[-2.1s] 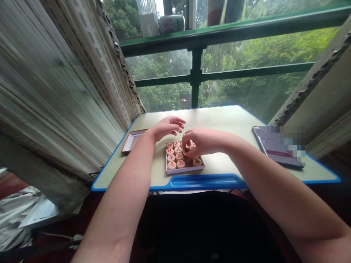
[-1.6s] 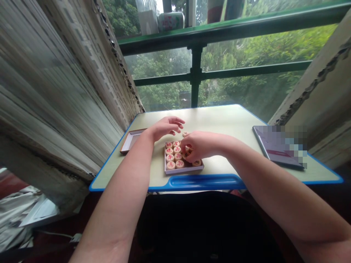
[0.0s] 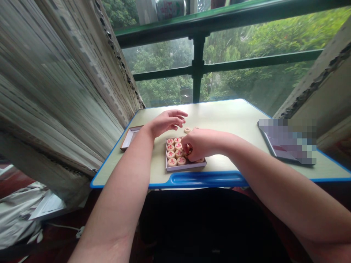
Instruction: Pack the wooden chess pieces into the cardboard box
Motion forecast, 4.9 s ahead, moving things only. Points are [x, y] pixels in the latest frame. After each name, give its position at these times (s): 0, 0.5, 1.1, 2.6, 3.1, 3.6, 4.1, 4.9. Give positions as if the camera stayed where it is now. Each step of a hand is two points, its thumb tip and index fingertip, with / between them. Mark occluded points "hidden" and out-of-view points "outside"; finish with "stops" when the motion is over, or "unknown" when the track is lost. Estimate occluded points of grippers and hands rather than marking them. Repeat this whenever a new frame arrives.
round wooden chess piece: hidden [201, 135] [202, 133] [207, 140] [189, 149] [187, 150] stops
left hand: [183, 123]/[188, 116] [177, 116]/[179, 116] [164, 132]/[164, 137] [163, 138]/[165, 142] stops
right hand: [192, 158]/[188, 154] [199, 125]/[197, 121] [204, 138]/[204, 136] [204, 141]/[205, 139] [187, 154]/[190, 149] [186, 155]/[188, 148] [187, 156]/[187, 149] [187, 156]/[187, 153]

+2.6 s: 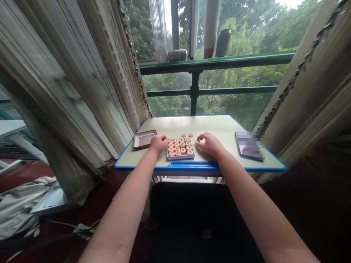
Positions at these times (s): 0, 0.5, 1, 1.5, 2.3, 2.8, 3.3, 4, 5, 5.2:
round wooden chess piece: [197, 142] [184, 146] [183, 147] [183, 146] [183, 147] hidden hidden hidden hidden hidden
round wooden chess piece: [191, 135] [191, 135] [191, 135] [191, 135] [191, 135] [191, 135] [196, 137] [195, 135] [184, 151] [183, 151]
right hand: [195, 142]/[196, 141] [183, 149]/[185, 146] [182, 150]/[184, 146] [182, 151]/[183, 147] [183, 150]/[183, 149] [194, 138]/[190, 134] [194, 140]/[194, 137] [194, 137]/[196, 134] [182, 155]/[185, 151] [182, 155]/[184, 151]

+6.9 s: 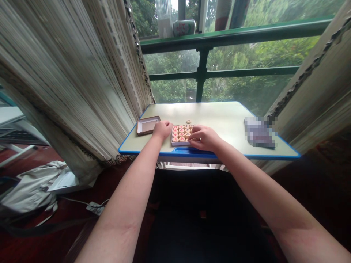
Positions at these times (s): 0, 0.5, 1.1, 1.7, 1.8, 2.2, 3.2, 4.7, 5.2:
round wooden chess piece: [189, 121] [189, 121] [195, 122] [196, 119] [192, 124] [188, 136] [190, 134] hidden hidden
left hand: [171, 124]/[170, 130] [171, 124]/[171, 129] [171, 124]/[171, 130] [171, 125]/[170, 130] [170, 125]/[170, 130] [171, 125]/[170, 130] [171, 124]/[170, 130] [169, 124]/[171, 127] [130, 119]/[132, 114]
right hand: [190, 140]/[189, 143] [197, 127]/[192, 126] [196, 123]/[194, 123] [195, 121]/[195, 121] [192, 124]/[193, 123] [187, 140]/[189, 137] [191, 137]/[188, 133] [191, 140]/[194, 121] [161, 112]/[162, 108]

